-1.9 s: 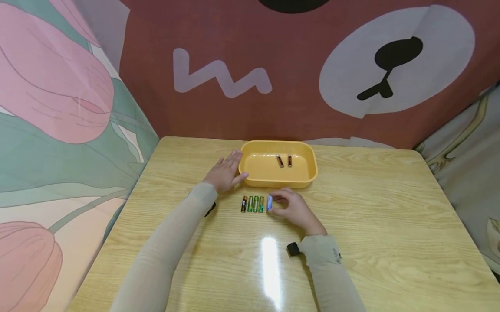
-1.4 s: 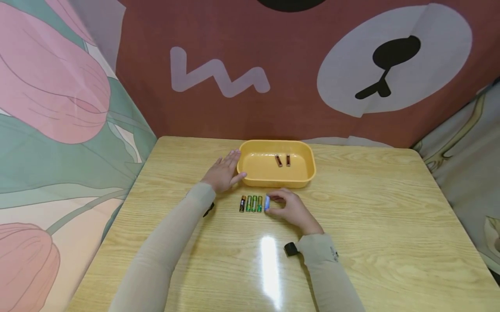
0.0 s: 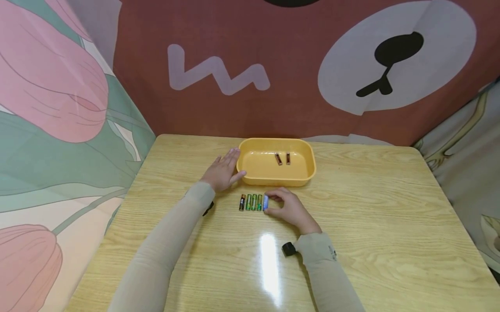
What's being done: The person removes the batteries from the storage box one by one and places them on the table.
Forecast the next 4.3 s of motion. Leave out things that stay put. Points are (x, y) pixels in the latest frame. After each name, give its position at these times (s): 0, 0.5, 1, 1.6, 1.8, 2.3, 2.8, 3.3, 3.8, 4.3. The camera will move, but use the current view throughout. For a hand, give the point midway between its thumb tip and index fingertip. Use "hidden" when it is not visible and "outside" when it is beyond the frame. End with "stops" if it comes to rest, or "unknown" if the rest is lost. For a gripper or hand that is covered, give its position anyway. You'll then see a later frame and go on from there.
right hand: (267, 203) (267, 203) (272, 195) (278, 186) (280, 179) (280, 167) (282, 157) stops

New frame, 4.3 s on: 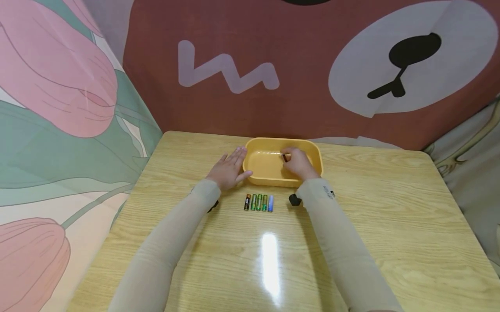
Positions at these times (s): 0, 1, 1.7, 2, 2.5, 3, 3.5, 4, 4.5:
dark red battery: (284, 159) (285, 159) (280, 158) (280, 157) (279, 154) (281, 155) (285, 159) (287, 165) (287, 173)
right hand: (285, 158) (285, 161) (280, 157) (280, 157) (280, 153) (282, 154) (286, 158) (288, 164) (288, 173)

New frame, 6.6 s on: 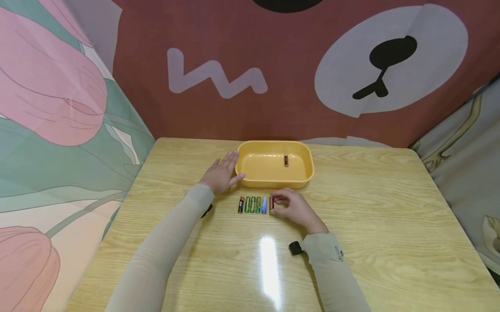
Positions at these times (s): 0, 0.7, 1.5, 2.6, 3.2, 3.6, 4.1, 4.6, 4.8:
right hand: (272, 204) (272, 206) (271, 206) (285, 181) (294, 162) (291, 153) (288, 152) (288, 155) (287, 157)

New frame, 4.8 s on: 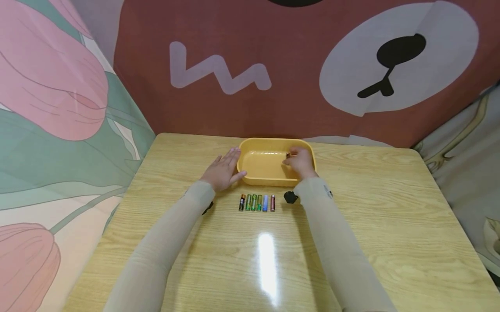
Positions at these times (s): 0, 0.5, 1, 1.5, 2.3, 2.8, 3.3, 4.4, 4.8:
dark red battery: (287, 159) (288, 158) (285, 159) (283, 157) (277, 152) (277, 149) (279, 149) (289, 174) (289, 182)
right hand: (289, 155) (291, 160) (287, 160) (285, 160) (278, 153) (278, 149) (280, 148) (291, 175) (292, 184)

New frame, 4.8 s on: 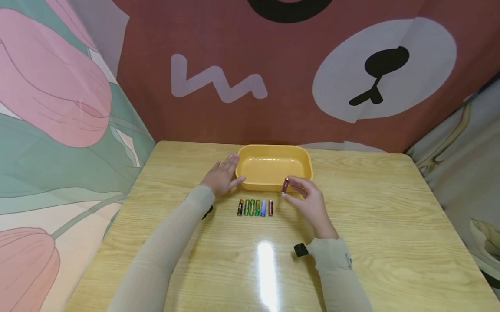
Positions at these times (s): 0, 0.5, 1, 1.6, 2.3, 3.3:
dark red battery: (285, 185) (280, 199) (279, 204) stops
right hand: (288, 187) (282, 200) (281, 206) (279, 207) stops

